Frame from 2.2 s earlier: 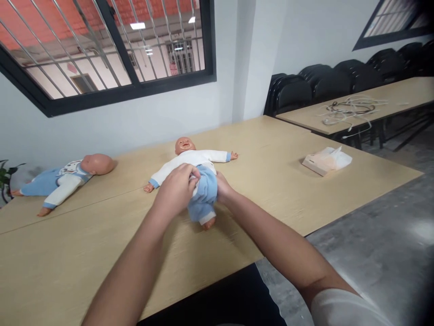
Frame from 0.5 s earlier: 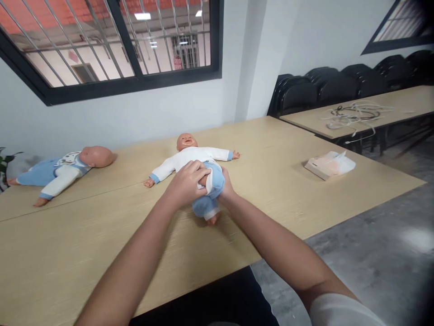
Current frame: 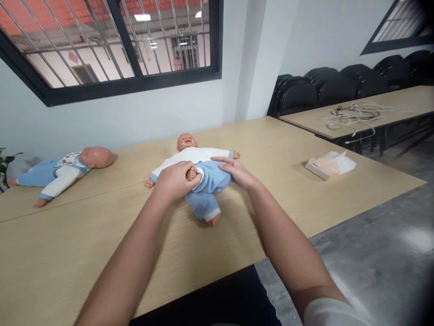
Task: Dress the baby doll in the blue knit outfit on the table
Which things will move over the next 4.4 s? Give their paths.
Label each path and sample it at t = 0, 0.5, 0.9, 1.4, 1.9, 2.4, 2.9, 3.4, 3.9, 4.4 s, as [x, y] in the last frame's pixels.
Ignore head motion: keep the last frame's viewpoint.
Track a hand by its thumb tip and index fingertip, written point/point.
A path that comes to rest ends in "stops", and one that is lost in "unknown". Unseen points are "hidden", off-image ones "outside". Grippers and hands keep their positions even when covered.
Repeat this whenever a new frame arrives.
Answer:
baby doll in white top: [195, 165] [196, 166] [198, 164] [193, 165] [195, 175] [201, 180] [203, 181] [200, 183] [199, 184] [196, 188]
blue knit overalls: [208, 187] [209, 185] [208, 188] [206, 183] [203, 190] [210, 197] [211, 198] [213, 199] [214, 198] [214, 190]
left hand: [198, 175]/[193, 176] [198, 183]/[192, 181] [196, 157]/[190, 168] [195, 173]/[193, 163] [173, 163]/[174, 165] [181, 185]/[185, 185] unknown

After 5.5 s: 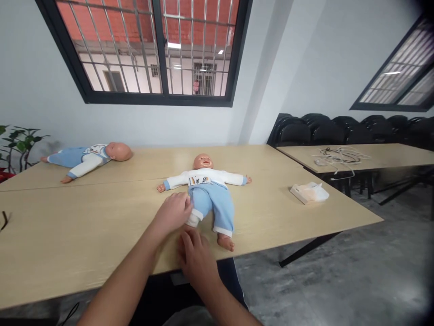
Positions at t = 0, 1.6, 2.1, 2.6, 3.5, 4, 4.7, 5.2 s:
baby doll in white top: [205, 187] [199, 194] [195, 197] [195, 199] [197, 202] [197, 200] [201, 198] [207, 194]
blue knit overalls: [211, 201] hidden [187, 208] [184, 208] [189, 219] [189, 215] hidden hidden
left hand: [191, 205]/[186, 207] [170, 245]/[164, 234] [154, 240]/[153, 234] [137, 239]/[135, 234] [177, 271]/[170, 252] [161, 247]/[171, 239] [198, 233]/[199, 229] [207, 219]/[211, 214]

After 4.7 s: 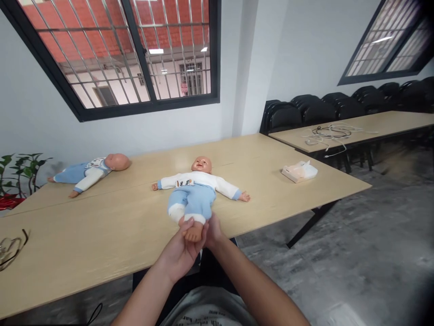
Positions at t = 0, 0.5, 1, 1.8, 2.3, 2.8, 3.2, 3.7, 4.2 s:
baby doll in white top: [195, 190] [199, 185] [199, 185] [201, 187] [201, 185] [200, 184] [200, 184] [205, 193] [205, 192]
blue knit overalls: hidden hidden [201, 191] [203, 197] [201, 197] [201, 198] [207, 202] stops
left hand: [193, 219]/[195, 216] [198, 205]/[202, 201] [193, 205]/[199, 201] [211, 216]/[209, 217] [205, 222]/[197, 214] unknown

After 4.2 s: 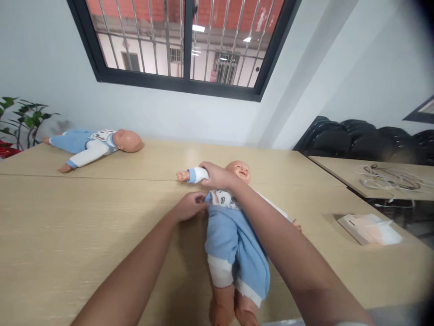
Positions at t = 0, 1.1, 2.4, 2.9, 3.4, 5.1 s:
left hand: [211, 203]/[210, 201] [197, 192]/[197, 193] [201, 206]/[213, 194] [205, 203]/[209, 189] [201, 207]/[211, 193] [176, 178]/[178, 180]
right hand: [204, 181]/[198, 172] [230, 192]/[214, 186] [216, 186]/[219, 192] [214, 185]/[223, 189] [202, 180]/[216, 184] [250, 204]/[249, 209]

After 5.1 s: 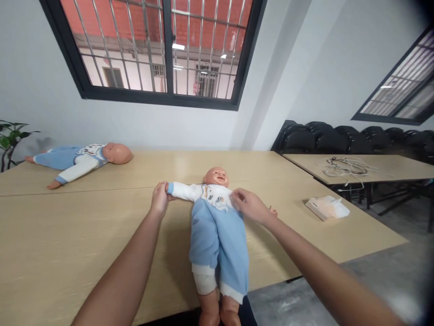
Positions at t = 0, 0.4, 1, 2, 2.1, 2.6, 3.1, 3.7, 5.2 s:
baby doll in white top: [217, 214] [215, 215] [226, 217] [226, 217] [226, 217] [226, 217] [221, 219] [224, 215] [237, 223]
blue knit overalls: [219, 236] [217, 238] [219, 237] [220, 242] [221, 242] [221, 240] [223, 241] [223, 239] [228, 251]
left hand: [167, 182]/[169, 184] [168, 186]/[162, 185] [213, 194]/[215, 192] [235, 203]/[238, 206] [236, 200]/[239, 204] [233, 196]/[239, 197] [234, 193]/[237, 194] [233, 190]/[237, 191] [244, 217]/[255, 220]
right hand: [232, 196]/[232, 200] [248, 213]/[244, 218] [245, 213]/[242, 212] [248, 213]/[243, 209] [244, 214]/[242, 209] [253, 212]/[250, 207] [260, 216]/[265, 206] [239, 195]/[236, 181] [246, 189]/[244, 191]

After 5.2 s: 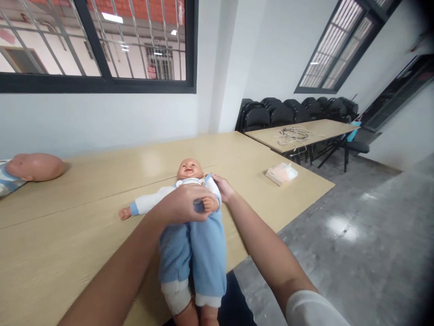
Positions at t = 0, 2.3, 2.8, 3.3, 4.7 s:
baby doll in white top: [194, 216] [191, 208] stops
blue knit overalls: [195, 244] [192, 228] stops
left hand: [203, 206]/[213, 206] [187, 172]/[188, 164] [186, 171]/[188, 164] [187, 172]/[188, 165] [192, 175]/[192, 167]
right hand: [209, 174]/[207, 177] [209, 184]/[203, 185] unknown

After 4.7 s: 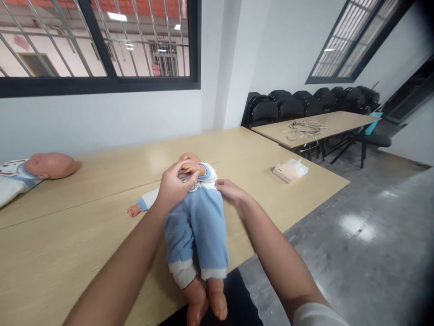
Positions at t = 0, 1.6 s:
left hand: [196, 173]/[196, 164] [224, 202]/[229, 187]

